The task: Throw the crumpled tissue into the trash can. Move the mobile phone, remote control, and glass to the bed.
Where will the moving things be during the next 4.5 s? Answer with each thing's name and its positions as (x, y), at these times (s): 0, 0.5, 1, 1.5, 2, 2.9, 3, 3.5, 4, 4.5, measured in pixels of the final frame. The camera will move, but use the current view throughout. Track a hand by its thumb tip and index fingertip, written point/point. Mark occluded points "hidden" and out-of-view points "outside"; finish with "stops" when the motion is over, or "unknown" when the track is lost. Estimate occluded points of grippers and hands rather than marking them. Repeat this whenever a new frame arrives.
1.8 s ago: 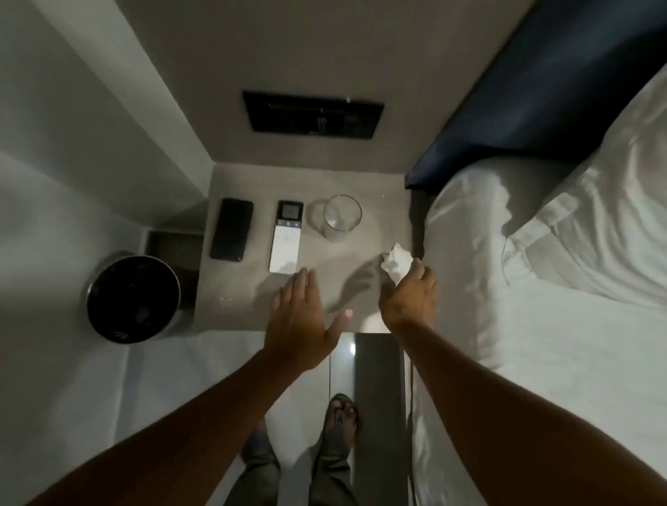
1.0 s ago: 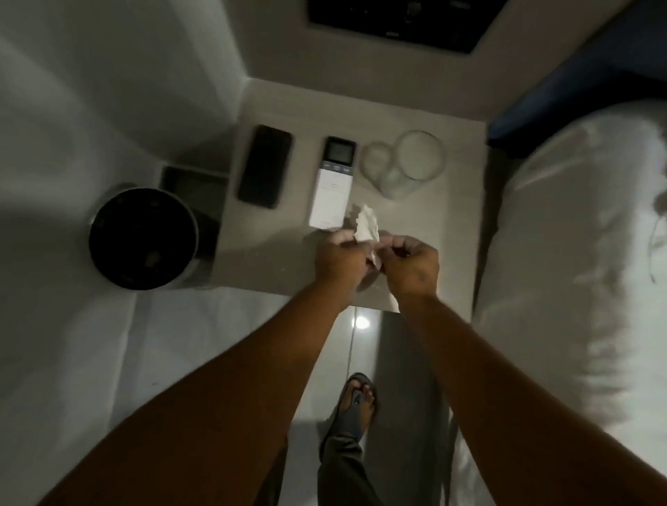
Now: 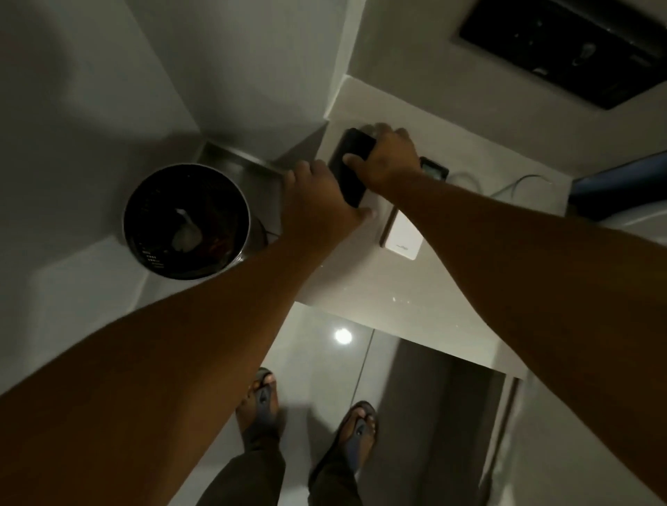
black mobile phone: (351, 165) (383, 233) outside outside stops
white remote control: (412, 217) (412, 217) (412, 217) (412, 217) (414, 211) outside outside outside outside outside
clear drinking glass: (526, 196) (526, 196) (526, 196) (526, 196) (526, 196) (526, 196) (526, 196) (526, 196) (526, 196) (514, 204)
left hand: (371, 203)/(324, 177) (390, 291)/(361, 245) outside outside (415, 266)/(377, 232) (644, 498)/(660, 426) outside outside (467, 284)/(451, 225) (532, 250)/(557, 191)
right hand: (347, 160)/(369, 137) (405, 224)/(433, 218) outside outside (429, 224)/(427, 228) outside outside outside (498, 282)/(506, 278) (478, 228)/(507, 217)

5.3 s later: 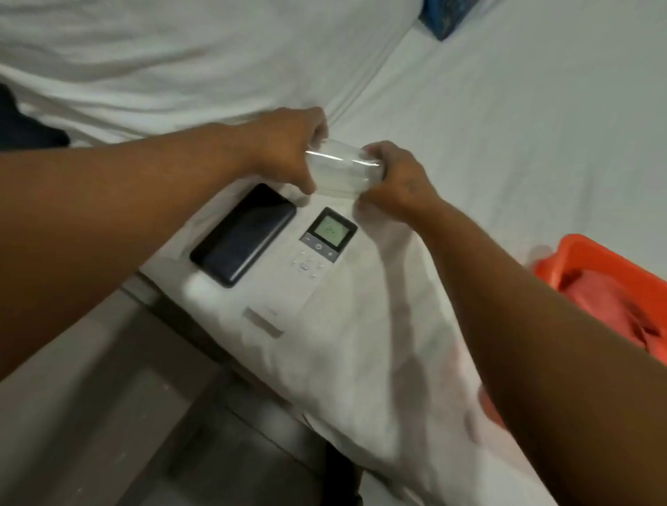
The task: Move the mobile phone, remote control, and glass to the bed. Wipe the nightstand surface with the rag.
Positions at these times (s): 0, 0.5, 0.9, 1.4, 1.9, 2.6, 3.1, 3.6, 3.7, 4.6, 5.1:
clear drinking glass: (343, 169) (333, 184) (333, 184) (333, 184) hidden hidden hidden hidden hidden hidden hidden
orange-red rag: (610, 306) (524, 364) (436, 343) (311, 313) (198, 340) (54, 353) (201, 398) (131, 427) (187, 460) (215, 347) (111, 394)
left hand: (309, 204)/(325, 145) (642, 334)/(638, 299) unknown

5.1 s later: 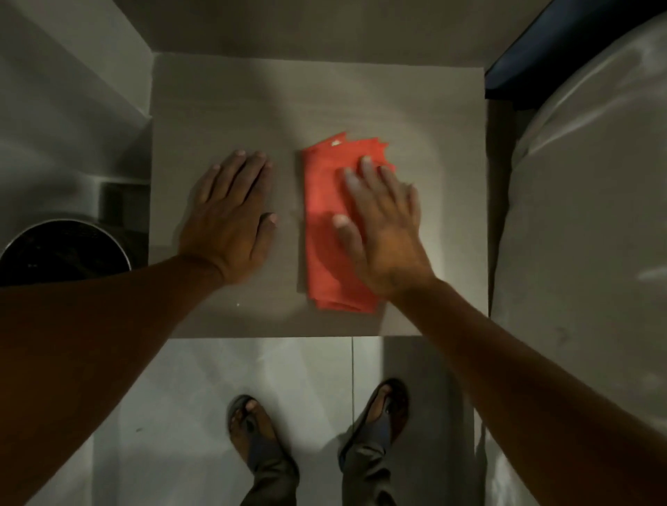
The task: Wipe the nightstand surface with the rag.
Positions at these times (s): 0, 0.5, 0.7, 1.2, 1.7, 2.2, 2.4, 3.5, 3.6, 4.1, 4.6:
orange-red rag: (344, 222) (324, 225) (326, 224) (333, 223) (169, 284) (191, 125) (194, 240) (315, 261) (318, 263) (349, 286) (437, 297)
left hand: (270, 212)/(263, 162) (271, 211)/(263, 163) (271, 211)/(263, 163) (341, 205)/(320, 149) (207, 257)/(178, 224) (218, 102)/(206, 64) (237, 228)/(222, 181) (349, 245)/(337, 203) (350, 243)/(337, 199) (424, 257)/(397, 202) outside
right hand: (339, 216)/(350, 173) (366, 228)/(353, 192) (402, 195)/(391, 167) (412, 198)/(419, 164) (410, 197)/(424, 162) (410, 197)/(424, 163) (410, 196)/(424, 162) (413, 197)/(426, 163) (413, 198)/(427, 163) (488, 250)/(476, 221) outside

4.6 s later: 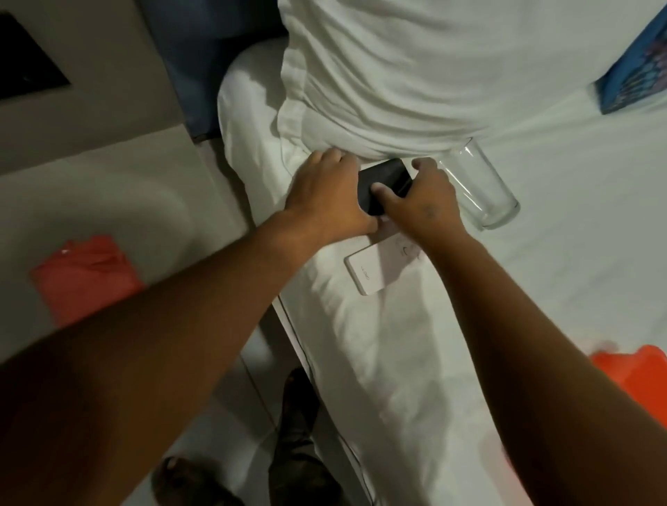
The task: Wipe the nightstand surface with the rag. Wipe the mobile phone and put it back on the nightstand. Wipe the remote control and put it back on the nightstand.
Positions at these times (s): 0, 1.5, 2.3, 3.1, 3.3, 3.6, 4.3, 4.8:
black mobile phone: (375, 188) hidden (15, 326) outside outside outside outside outside
white remote control: (393, 257) hidden hidden hidden hidden hidden (410, 247) (231, 251)
orange-red rag: (90, 284) outside (19, 297) (136, 270) (141, 272) (141, 273) stops
left hand: (382, 221)/(354, 180) (1, 341)/(39, 316) outside/(23, 298) (6, 284)/outside (11, 282)/outside (13, 282)/outside (398, 285)/(366, 237) (239, 244)/(259, 237)
right hand: (375, 187)/(408, 172) outside (25, 294)/(33, 273) (99, 304)/(124, 263) (101, 302)/(126, 262) (90, 297)/(115, 259) (453, 231)/(458, 223) (275, 173)/(273, 201)

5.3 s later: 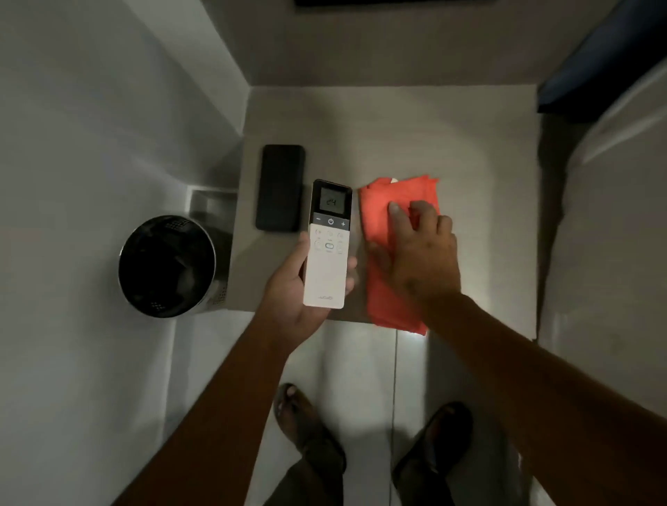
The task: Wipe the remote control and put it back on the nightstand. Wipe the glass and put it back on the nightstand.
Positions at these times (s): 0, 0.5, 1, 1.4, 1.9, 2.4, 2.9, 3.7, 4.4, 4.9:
white remote control: (328, 244) (384, 320) (387, 312) (358, 203) (357, 187) (353, 183) stops
clear drinking glass: hidden hidden hidden hidden hidden hidden outside (437, 238) (470, 241) (503, 245)
orange-red rag: (399, 250) (379, 256) (380, 259) (459, 255) (460, 254) (459, 255) (459, 255) (459, 255) (453, 227) (473, 273)
left hand: (311, 233)/(344, 236) (382, 279)/(408, 277) (368, 268)/(398, 266) (387, 211)/(364, 207) (387, 192)/(348, 203) (506, 236)/(443, 227) outside (437, 188)/(429, 205) (427, 202)/(452, 228) (549, 206)/(522, 215)
right hand: (384, 239)/(398, 211) (366, 206)/(370, 187) (371, 219)/(369, 196) (412, 245)/(441, 212) (413, 245)/(444, 216) (606, 244)/(608, 214) outside (473, 276)/(502, 246) (473, 219)/(490, 185) unknown

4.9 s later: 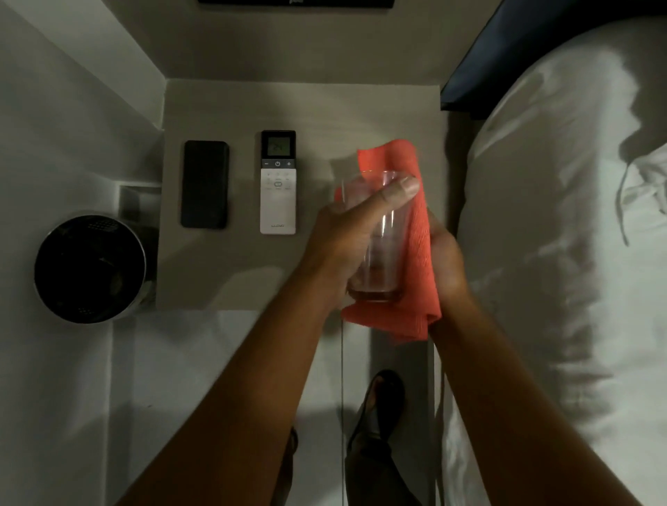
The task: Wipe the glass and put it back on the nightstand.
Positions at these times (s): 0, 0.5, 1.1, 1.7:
clear drinking glass: (378, 236) (350, 146) (348, 145) (664, 279)
orange-red rag: (375, 259) (393, 290) (398, 277) outside
left hand: (418, 200)/(406, 207) (377, 177)/(351, 131) (365, 177)/(339, 135) outside

